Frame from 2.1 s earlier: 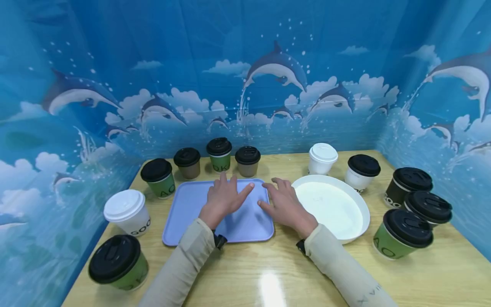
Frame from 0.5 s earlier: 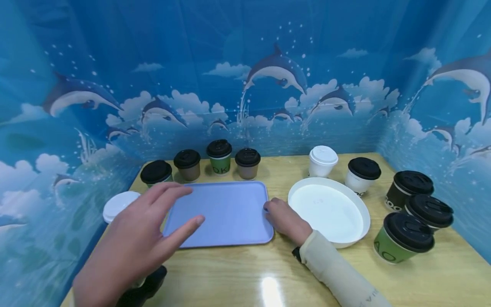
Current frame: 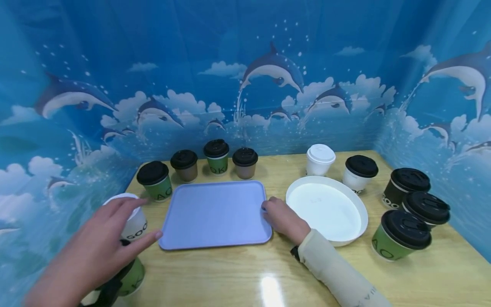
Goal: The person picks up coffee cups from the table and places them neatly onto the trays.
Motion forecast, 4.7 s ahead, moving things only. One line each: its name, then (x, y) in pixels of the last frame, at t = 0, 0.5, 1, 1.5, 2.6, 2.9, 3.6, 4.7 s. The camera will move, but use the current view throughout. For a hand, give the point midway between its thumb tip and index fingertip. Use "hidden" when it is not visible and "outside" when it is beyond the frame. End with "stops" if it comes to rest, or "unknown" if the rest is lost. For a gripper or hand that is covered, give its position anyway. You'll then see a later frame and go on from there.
green paper cup with black lid: (120, 269) (120, 269) (120, 269) (120, 269) (119, 267) (121, 268) (138, 252) (164, 230)
left hand: (154, 218) (138, 225) (138, 236) (138, 241) (135, 252) (138, 250) (151, 231) (175, 214)

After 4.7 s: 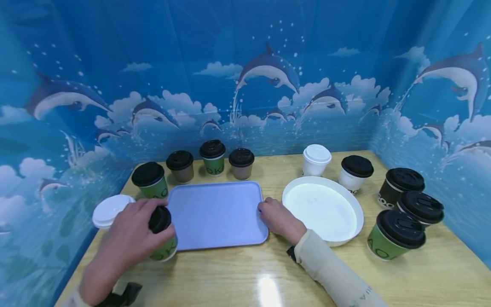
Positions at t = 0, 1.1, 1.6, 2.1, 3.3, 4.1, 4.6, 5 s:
green paper cup with black lid: (157, 233) (182, 216) (183, 209) (189, 206) (218, 199) (206, 182) (197, 186) (193, 188)
left hand: (170, 215) (192, 200) (191, 194) (197, 191) (227, 183) (216, 168) (208, 172) (203, 172)

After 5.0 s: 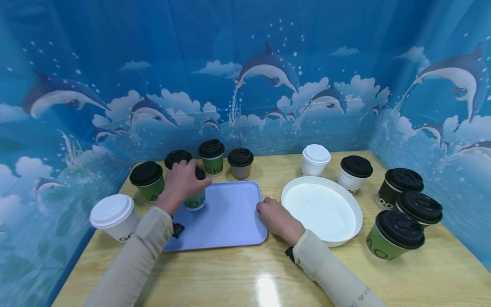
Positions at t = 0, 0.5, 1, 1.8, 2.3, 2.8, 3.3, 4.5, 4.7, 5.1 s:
green paper cup with black lid: (192, 188) (188, 188) (183, 188) (181, 188) (182, 187) (182, 186) stops
left hand: (202, 172) (197, 173) (192, 173) (190, 173) (189, 173) (189, 172) (187, 171) (186, 169) (186, 168) (187, 160)

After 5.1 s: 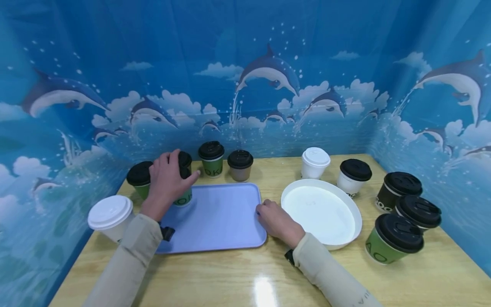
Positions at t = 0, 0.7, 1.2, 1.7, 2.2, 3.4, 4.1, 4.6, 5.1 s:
white paper cup with white lid: (114, 219) (114, 219) (114, 219) (114, 219) (114, 219) (117, 220) (119, 221) (120, 220) (130, 221)
left hand: (186, 161) (153, 186) (130, 204) (127, 211) (125, 210) (120, 202) (120, 204) (121, 203) (134, 204)

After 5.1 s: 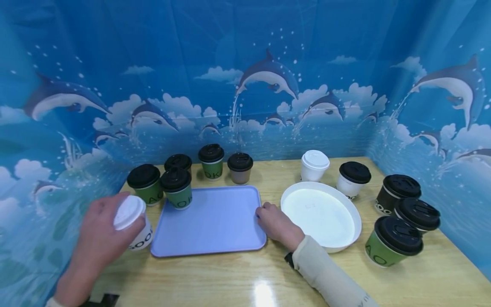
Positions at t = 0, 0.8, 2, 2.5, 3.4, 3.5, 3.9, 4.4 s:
white paper cup with white lid: (131, 223) (148, 224) (155, 228) (161, 222) (167, 224) (166, 224) (164, 225) (166, 230)
left hand: (135, 206) (156, 208) (164, 212) (168, 207) (175, 208) (174, 209) (172, 211) (175, 215)

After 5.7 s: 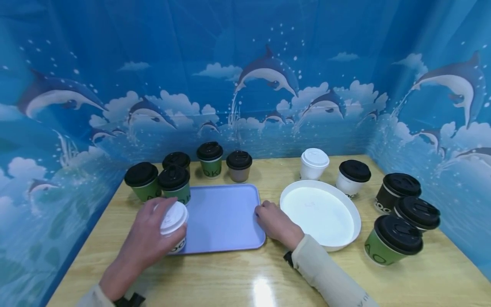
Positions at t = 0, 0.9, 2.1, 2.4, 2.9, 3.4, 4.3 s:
left hand: (181, 212) (176, 206) (171, 206) (172, 205) (173, 207) stops

